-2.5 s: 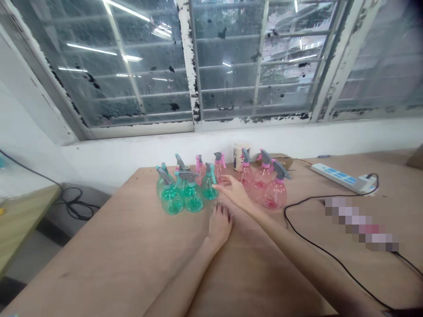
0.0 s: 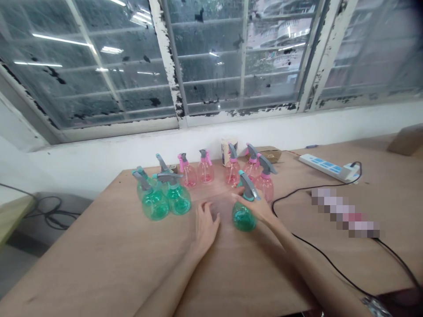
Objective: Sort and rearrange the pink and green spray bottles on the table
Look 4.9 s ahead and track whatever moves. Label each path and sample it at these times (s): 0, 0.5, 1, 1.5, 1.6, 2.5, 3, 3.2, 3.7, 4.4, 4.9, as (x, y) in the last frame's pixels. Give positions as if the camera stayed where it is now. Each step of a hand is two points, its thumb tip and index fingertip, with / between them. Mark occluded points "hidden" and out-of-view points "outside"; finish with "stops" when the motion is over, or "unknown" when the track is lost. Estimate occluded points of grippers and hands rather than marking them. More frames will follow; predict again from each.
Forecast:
right hand: (235, 196)/(239, 196) (237, 196)/(238, 191) (238, 198)/(238, 192) (239, 198)/(237, 187) (240, 199)/(238, 188) (237, 199)/(236, 187) (236, 198)/(235, 188) (237, 199)/(235, 193) (237, 200)/(234, 187) (235, 199)/(234, 188) (232, 198)/(235, 191)

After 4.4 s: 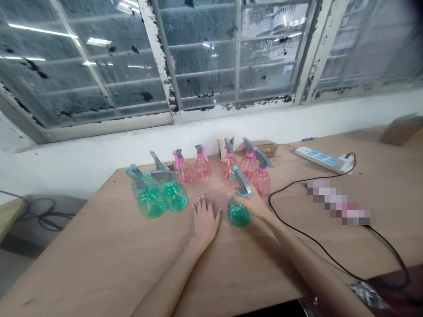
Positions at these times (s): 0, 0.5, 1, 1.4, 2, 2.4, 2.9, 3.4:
green spray bottle: (240, 206) (239, 207) (239, 206) (239, 206) (239, 207) (238, 207) (236, 194) (233, 186)
right hand: (231, 194)/(230, 183) (229, 193)/(232, 187) (229, 195)/(231, 184) (228, 195)/(229, 182) (230, 194)/(231, 190) (226, 194)/(228, 182) (226, 182)/(230, 175) (231, 176)/(247, 163)

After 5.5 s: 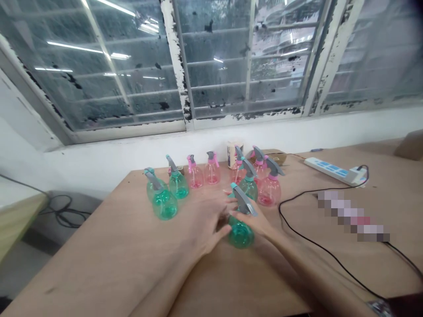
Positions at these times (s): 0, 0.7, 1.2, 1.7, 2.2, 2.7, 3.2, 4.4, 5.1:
green spray bottle: (241, 225) (242, 217) (243, 217) stops
left hand: (222, 214)/(221, 204) (208, 204)/(210, 211) (208, 204)/(211, 211) (210, 204)/(213, 213) (210, 205)/(213, 213) (211, 205)/(214, 214) (212, 207)/(214, 216) (215, 209)/(215, 219) (216, 211)/(216, 217)
right hand: (231, 212)/(226, 192) (238, 205)/(233, 187) (234, 201)/(236, 195) (235, 204)/(235, 186) (235, 203)/(236, 186) (235, 201)/(236, 195) (233, 202)/(233, 187) (235, 201)/(237, 201) (232, 203)/(232, 189)

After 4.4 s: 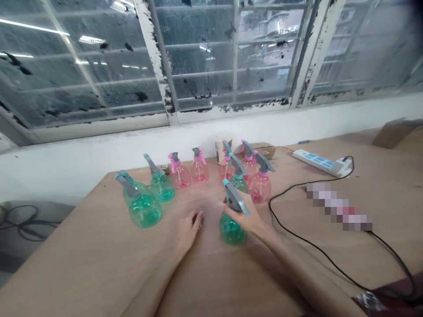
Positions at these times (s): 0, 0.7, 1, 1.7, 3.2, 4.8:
green spray bottle: (233, 223) (233, 223) (233, 223) (233, 225) (232, 226) (215, 189)
left hand: (203, 213)/(203, 223) (203, 214)/(204, 220) (203, 215)/(204, 219) (202, 215)/(204, 219) (203, 215)/(204, 220) (154, 215)/(129, 210)
right hand: (223, 204)/(225, 204) (219, 207)/(219, 191) (219, 207)/(219, 191) (221, 207)/(221, 202) (220, 209)/(221, 205) (208, 199)/(225, 175)

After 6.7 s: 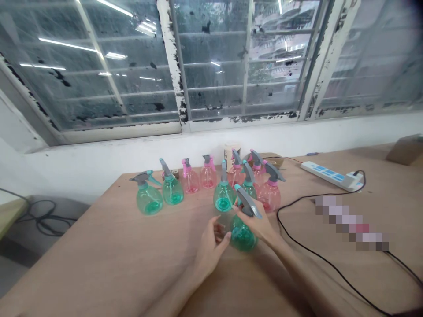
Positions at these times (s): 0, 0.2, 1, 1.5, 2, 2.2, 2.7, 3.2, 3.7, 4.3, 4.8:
left hand: (228, 233)/(220, 219) (227, 232)/(221, 220) (224, 235)/(221, 222) (225, 235)/(222, 222) (226, 235)/(224, 222) (226, 235)/(224, 223) (226, 236)/(224, 224) (226, 236)/(224, 225) (226, 237)/(225, 225) (227, 236)/(225, 230) (226, 237)/(226, 230)
right hand: (235, 207)/(237, 208) (234, 209)/(232, 199) (235, 211)/(231, 195) (234, 209)/(234, 204) (233, 210)/(234, 189) (233, 210)/(233, 191) (234, 209)/(237, 207) (232, 211)/(235, 188) (233, 211)/(232, 193) (232, 212)/(232, 193) (233, 212)/(234, 188)

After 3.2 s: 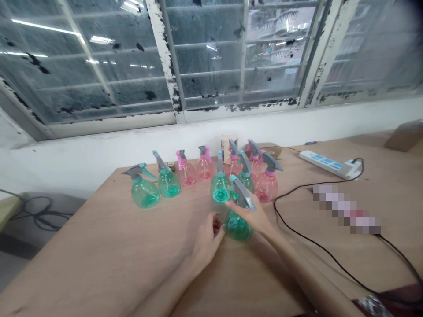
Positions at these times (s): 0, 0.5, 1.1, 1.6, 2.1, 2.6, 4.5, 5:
green spray bottle: (239, 217) (239, 218) (239, 218) (238, 218) (239, 219) (237, 220) (197, 198) (198, 195)
green spray bottle: (144, 189) (144, 189) (144, 189) (144, 189) (144, 189) (144, 189) (151, 234) (214, 232)
left hand: (222, 227)/(221, 216) (223, 227)/(221, 216) (223, 226)/(222, 221) (223, 227)/(222, 221) (223, 228)/(222, 220) (223, 227)/(222, 222) (165, 240)/(143, 222) (222, 255)/(201, 225)
right hand: (228, 203)/(230, 180) (228, 203)/(227, 185) (228, 203)/(227, 185) (228, 204)/(230, 180) (230, 203)/(228, 195) (226, 204)/(225, 187) (188, 189)/(203, 175) (215, 245)/(234, 205)

